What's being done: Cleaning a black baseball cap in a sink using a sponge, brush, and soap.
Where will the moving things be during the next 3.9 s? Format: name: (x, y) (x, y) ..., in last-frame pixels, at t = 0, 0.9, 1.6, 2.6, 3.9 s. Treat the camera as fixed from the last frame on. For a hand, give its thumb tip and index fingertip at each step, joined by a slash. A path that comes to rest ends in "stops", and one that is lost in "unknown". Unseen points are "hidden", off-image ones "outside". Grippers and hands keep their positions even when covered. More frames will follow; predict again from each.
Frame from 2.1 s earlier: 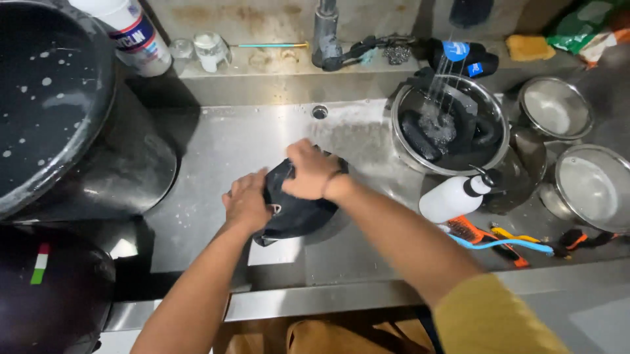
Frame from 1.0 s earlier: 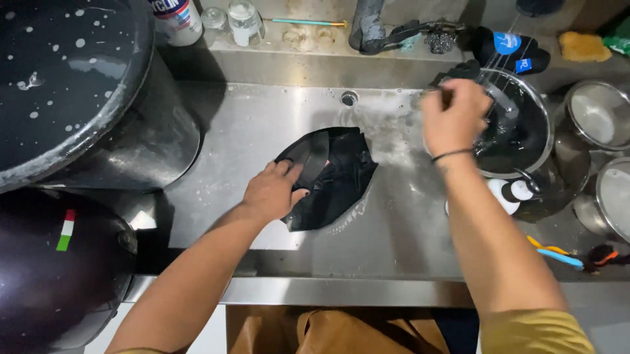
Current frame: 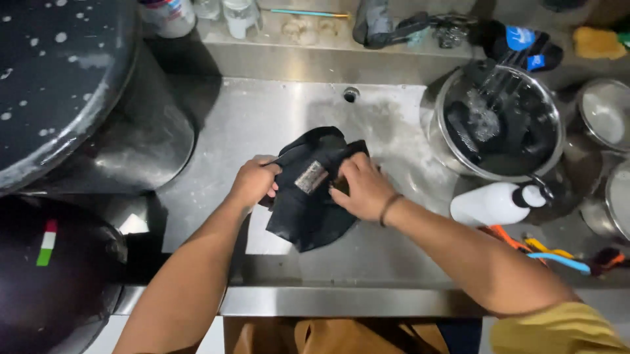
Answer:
wooden scrub brush with yellow bristles: (342, 181) (448, 248) (448, 248) (436, 224) (382, 127)
white pump soap bottle: (492, 205) (506, 201) (436, 231) (500, 207) (500, 207)
left hand: (279, 167)/(280, 169) (274, 174)/(276, 175) (271, 171)/(270, 155) (285, 186)/(279, 162) (286, 214)/(277, 166)
right hand: (336, 184)/(346, 173) (524, 196)/(583, 173) (417, 202)/(420, 163) (429, 221)/(446, 196) (382, 134)/(393, 113)

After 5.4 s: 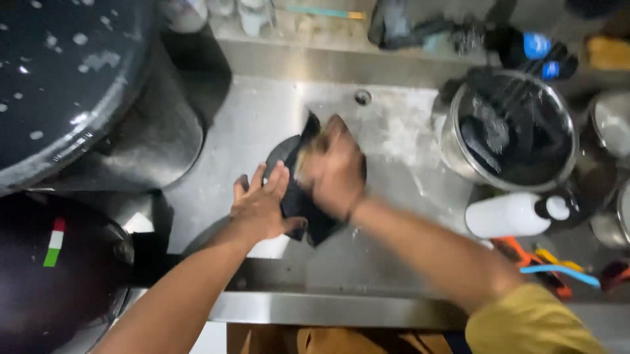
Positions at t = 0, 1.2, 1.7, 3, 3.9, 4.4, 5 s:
black fabric cap: (307, 187) (327, 164) (311, 184) (319, 164) (319, 183) (326, 180) (321, 180)
wooden scrub brush with yellow bristles: (313, 152) (303, 176) (314, 144) (384, 129) (345, 171) (378, 146) (351, 151)
left hand: (306, 215)/(284, 167) (308, 216)/(287, 177) (304, 214)/(287, 177) (325, 220)/(292, 205) (319, 216)/(317, 175) (318, 235)/(305, 191) (313, 234)/(308, 198)
right hand: (315, 153)/(335, 124) (306, 166)/(321, 136) (318, 155)/(328, 135) (347, 154)/(362, 140) (337, 186)/(338, 171) (350, 173)/(357, 158) (343, 175)/(349, 160)

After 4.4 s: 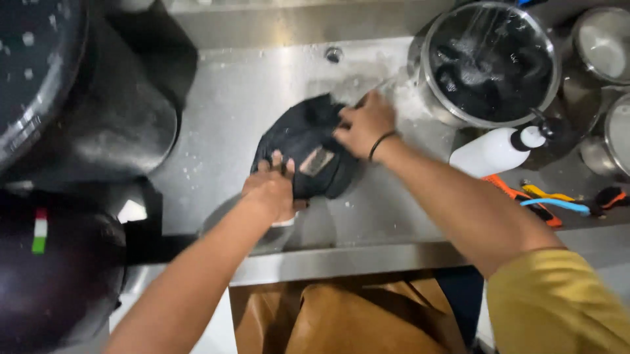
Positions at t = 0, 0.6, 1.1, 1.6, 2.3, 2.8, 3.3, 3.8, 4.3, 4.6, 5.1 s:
wooden scrub brush with yellow bristles: (356, 108) (330, 117) (354, 84) (343, 78) (272, 125) (310, 107) (349, 88) (359, 93) (387, 118) (434, 161) (434, 161)
left hand: (306, 204)/(290, 163) (301, 203)/(294, 170) (302, 203)/(296, 171) (300, 203)/(297, 171) (299, 201)/(296, 172) (299, 202)/(296, 171) (301, 203)/(298, 173) (299, 202)/(297, 171) (299, 196)/(292, 171) (293, 159)/(268, 130) (307, 123)/(312, 103)
right hand: (331, 140)/(337, 124) (325, 143)/(330, 127) (328, 123)/(334, 108) (318, 119)/(331, 100) (274, 125)/(275, 108) (311, 118)/(320, 97) (329, 122)/(335, 106) (332, 129)/(344, 113) (376, 125)/(386, 106) (381, 151)/(391, 137) (295, 118)/(305, 86)

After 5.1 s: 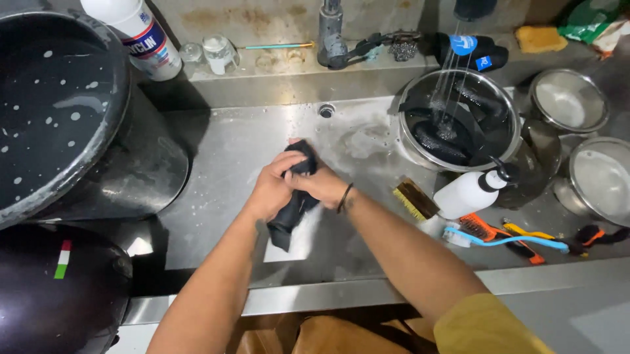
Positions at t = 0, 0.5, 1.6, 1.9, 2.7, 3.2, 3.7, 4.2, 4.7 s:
black fabric cap: (293, 195) (310, 191) (442, 100) (449, 119) (453, 115) (309, 169) (317, 168) (298, 150) (316, 160)
left hand: (300, 171)/(304, 154) (302, 160)/(295, 152) (280, 150)/(295, 150) (283, 155)/(295, 147) (295, 159)/(298, 148) (282, 138)/(313, 135) (314, 149)/(314, 143) (277, 140)/(282, 130) (306, 153)/(300, 135)
right hand: (289, 167)/(298, 140) (302, 149)/(301, 141) (406, 34)/(429, 54) (437, 88)/(452, 69) (437, 110)/(431, 86) (293, 149)/(290, 128) (313, 130)/(313, 137) (288, 142)/(285, 124) (318, 142)/(324, 139)

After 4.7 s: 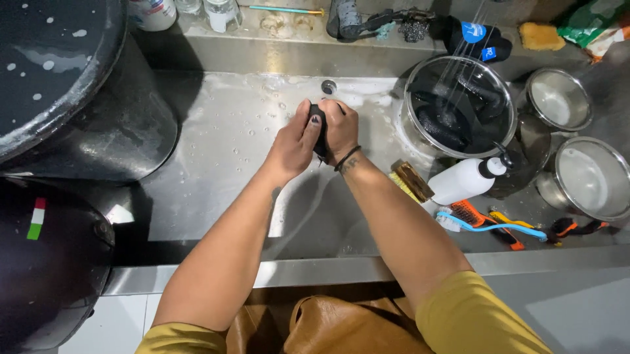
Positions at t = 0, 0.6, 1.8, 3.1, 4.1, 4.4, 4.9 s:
black fabric cap: (318, 130) (321, 123) (317, 128) (450, 114) (315, 122) (336, 138) (332, 147)
left hand: (316, 117)/(307, 100) (293, 119)/(290, 129) (286, 110)/(295, 113) (312, 139)/(310, 134) (300, 106)/(299, 87) (325, 145)/(338, 105) (348, 162)/(317, 101)
right hand: (319, 113)/(325, 111) (350, 87)/(328, 94) (361, 113)/(361, 101) (443, 100)/(442, 97) (352, 131)/(340, 105) (345, 109)/(340, 110) (339, 108)/(325, 111)

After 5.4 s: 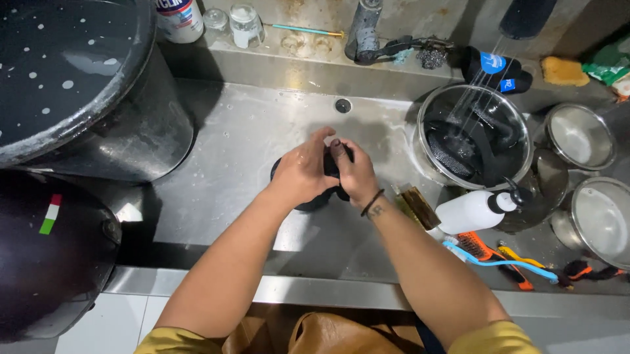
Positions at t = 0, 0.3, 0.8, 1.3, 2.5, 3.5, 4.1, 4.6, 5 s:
black fabric cap: (320, 177) (325, 192) (327, 178) (325, 186) (337, 177) (346, 169) (278, 122) (119, 106) (76, 70)
left hand: (342, 179)/(332, 134) (344, 169)/(344, 137) (319, 139)/(313, 156) (314, 143)/(317, 169) (339, 152)/(333, 157) (340, 134)/(340, 126) (236, 103)/(210, 64) (70, 98)/(57, 100) (48, 60)/(47, 64)
right hand: (338, 141)/(331, 143) (339, 157)/(334, 167) (334, 140)/(326, 138) (336, 154)/(325, 171) (348, 145)/(340, 156) (371, 128)/(366, 131) (313, 79)/(319, 72) (85, 69)/(100, 57) (79, 46)/(94, 40)

